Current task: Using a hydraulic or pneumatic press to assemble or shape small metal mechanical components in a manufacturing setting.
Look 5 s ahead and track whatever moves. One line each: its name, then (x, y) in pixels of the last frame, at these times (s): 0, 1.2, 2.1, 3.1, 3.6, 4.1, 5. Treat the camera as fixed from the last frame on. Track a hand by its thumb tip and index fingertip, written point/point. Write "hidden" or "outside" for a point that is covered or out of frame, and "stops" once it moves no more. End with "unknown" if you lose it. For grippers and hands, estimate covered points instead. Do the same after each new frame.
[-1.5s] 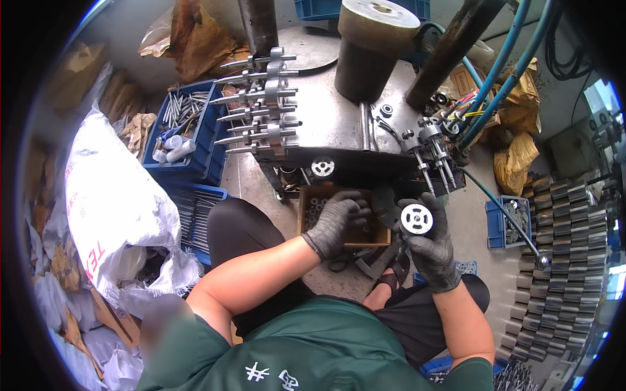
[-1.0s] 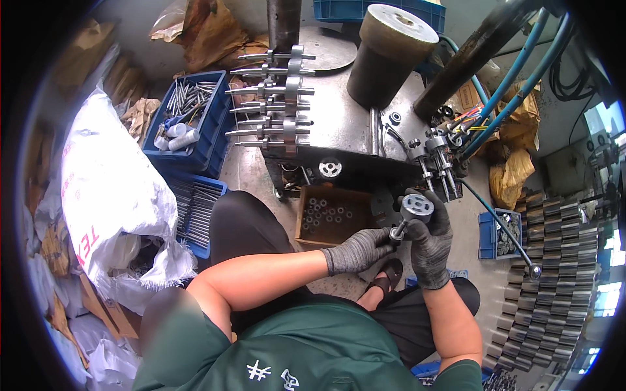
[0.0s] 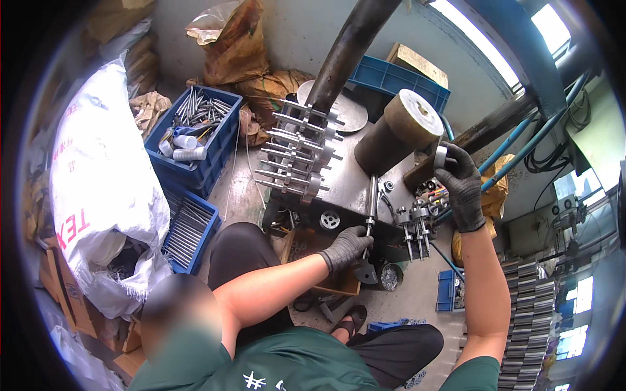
slotted metal rotor disc: (441, 156) (426, 112) stops
steel shaft with washer: (369, 231) (360, 237) (427, 89) (424, 90) (426, 80) stops
steel pressing sleeve tube: (373, 195) (375, 195) (413, 26) (451, 48) (446, 44) (449, 50) (452, 48)
press lever with ball knob: (446, 259) (446, 259) (487, 250) (468, 275) (463, 271) (456, 278) (451, 284)
left hand: (372, 239)/(372, 239) (364, 243)/(368, 223) (427, 92)/(433, 71) (427, 87)/(435, 72) (425, 89)/(426, 78) (431, 90)/(429, 85) (433, 91)/(428, 86)
right hand: (436, 171)/(443, 145) (472, 220)/(473, 217) (514, 206)/(523, 199) (471, 291)/(482, 271) (461, 302)/(465, 286) (452, 316)/(456, 301) (444, 318)/(449, 323)

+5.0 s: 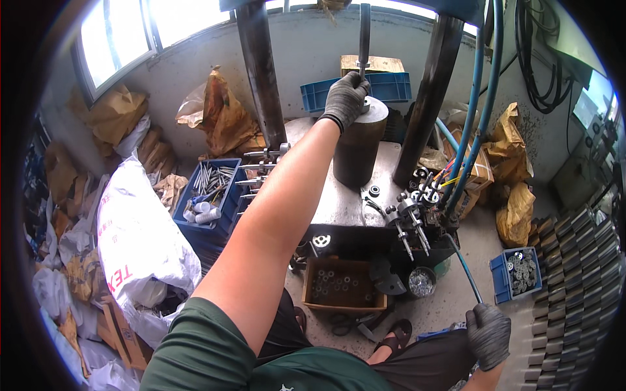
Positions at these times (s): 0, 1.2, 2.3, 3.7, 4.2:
steel shaft with washer: (362, 74) (364, 80) (364, 79) (362, 94) (362, 94)
steel pressing sleeve tube: (365, 34) (365, 40) (368, 50) (365, 56) (364, 58)
right hand: (469, 315)/(477, 320) (473, 311)/(480, 315) (471, 320)/(471, 313) (475, 316)/(475, 309) (481, 309)/(479, 299)

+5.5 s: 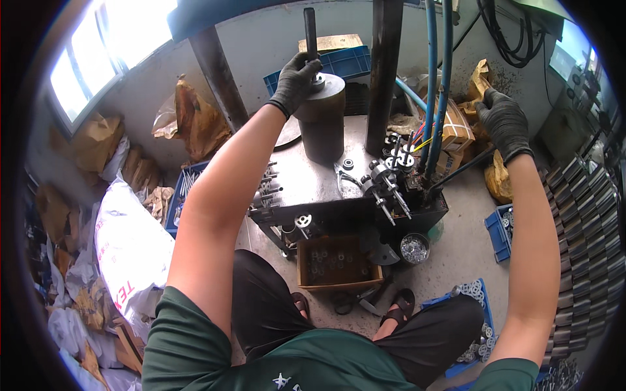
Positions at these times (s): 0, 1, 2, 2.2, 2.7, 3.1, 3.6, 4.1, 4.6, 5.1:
slotted metal rotor disc: (317, 83) (342, 230) (249, 192) stops
steel shaft with washer: (315, 73) (339, 222) (240, 191) stops
steel pressing sleeve tube: (310, 32) (333, 181) stops
press lever with ball knob: (465, 167) (470, 186) (472, 217) stops
left hand: (318, 62)/(320, 59) (341, 203)/(344, 211) (226, 182)/(229, 188) (229, 192)/(233, 195) (265, 199)/(272, 188) (274, 192)/(277, 185) (265, 205)/(270, 197) (231, 283)/(230, 280) (235, 284)/(233, 281) (241, 261)/(241, 263)
right hand: (479, 101)/(486, 99) (497, 136)/(500, 137) (392, 273)/(388, 265) (391, 281)/(388, 273) (381, 284)/(379, 275) (378, 286)/(374, 277) (385, 287)/(383, 277) (411, 280)/(408, 271) (418, 262)/(415, 255) (429, 261)/(429, 255)

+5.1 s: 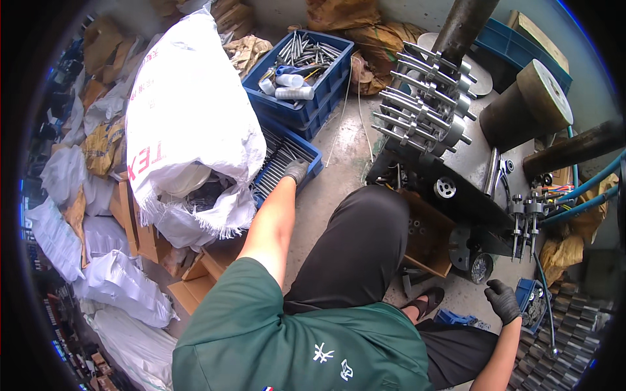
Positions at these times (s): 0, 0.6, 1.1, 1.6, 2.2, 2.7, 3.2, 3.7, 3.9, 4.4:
steel shaft: hidden (299, 134) (509, 180) (511, 190) (509, 198) (506, 209) (502, 270) (498, 265) (493, 266) (492, 261)
small metal washer: hidden hidden hidden hidden hidden hidden (524, 252) (513, 254) (509, 256) (506, 252)
left hand: (308, 161)/(304, 162) (319, 157)/(305, 132) (495, 216)/(502, 204) (494, 218)/(498, 205) (492, 223)/(499, 214) (498, 240)/(499, 229) (482, 295)/(486, 278) (477, 286)/(479, 276) (476, 284)/(483, 271) (475, 278)/(485, 264)
right hand: (487, 292)/(487, 285) (482, 291)/(483, 283) (434, 266)/(435, 257) (414, 242)/(414, 232) (404, 249)/(402, 232) (439, 271)/(438, 252) (523, 263)/(530, 245) (519, 261)/(522, 244) (517, 254)/(510, 240) (515, 251)/(508, 238)

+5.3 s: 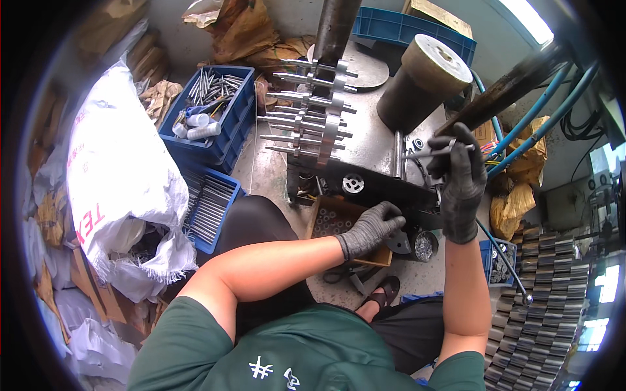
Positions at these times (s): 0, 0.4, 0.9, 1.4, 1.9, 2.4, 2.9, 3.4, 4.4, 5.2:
steel pressing sleeve tube: (398, 154) (398, 154) (398, 154) (398, 154) (398, 154) (398, 154) (398, 154) (398, 154) (400, 156) outside
slotted metal rotor disc: (353, 183) (353, 183) (353, 183) (356, 183) (364, 237) (474, 70) (447, 58) (458, 60) stops
steel shaft: (438, 152) (393, 140) (407, 133) (426, 174) (481, 232) (493, 244) (476, 243) (464, 217) (385, 193) (428, 33)
small metal washer: (451, 148) (448, 152) (444, 158) (441, 163) hidden hidden hidden hidden (389, 178) (423, 16)
left hand: (403, 222)/(399, 217) (401, 240)/(396, 235) (388, 220)/(384, 219) (356, 176)/(351, 175) (356, 235)/(358, 223) (456, 75)/(464, 58) (443, 76)/(437, 45) (440, 242)/(445, 213) (392, 193)/(390, 193) (430, 24)/(428, 11)
right hand: (452, 147)/(444, 130) (406, 116)/(402, 113) (410, 120)/(407, 116) (451, 156)/(432, 157) (492, 224)/(480, 215) (496, 239)/(493, 233) (484, 231)/(476, 228) (469, 223)/(463, 208) (420, 241)/(417, 230) (399, 257)/(400, 244)

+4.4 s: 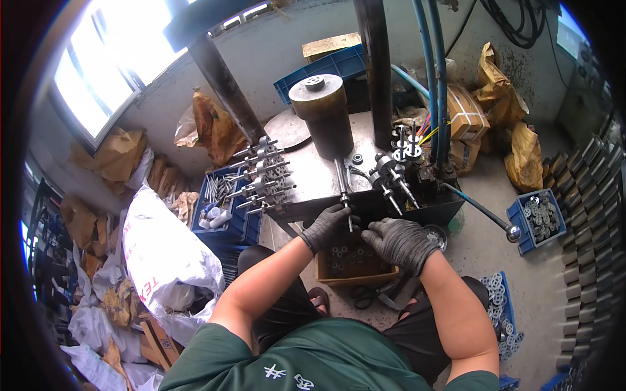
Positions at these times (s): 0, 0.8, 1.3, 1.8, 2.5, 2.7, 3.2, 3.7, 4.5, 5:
steel pressing sleeve tube: (340, 177) (245, 63) (286, 29) (299, 25) (298, 27) (301, 26) (307, 25) (307, 25) (310, 29) (310, 34)
press lever with ball knob: (479, 207) (479, 207) (479, 207) (479, 207) (479, 207) (479, 207) (464, 198) (466, 216) (463, 211) (465, 216)
steel shaft: (347, 211) (291, 82) (309, 71) (313, 70) (309, 62) (310, 60) (315, 61) stops
small metal washer: (344, 198) (279, 75) (302, 56) (308, 54) (306, 52) (308, 52) (313, 54) stops
left hand: (350, 208)/(355, 210) (288, 76)/(279, 70) (307, 57)/(301, 52) (312, 58)/(306, 51) (315, 62)/(316, 66) (315, 63)/(315, 66) (319, 64)/(318, 66) stops
right hand: (366, 234)/(373, 227) (364, 256)/(370, 246) (367, 253)/(374, 245) (370, 258)/(376, 247) (396, 260)/(395, 235) (453, 230)/(451, 204) (485, 229)/(482, 216) (477, 268)/(479, 265) (480, 253)/(477, 245) (479, 263)/(478, 259)

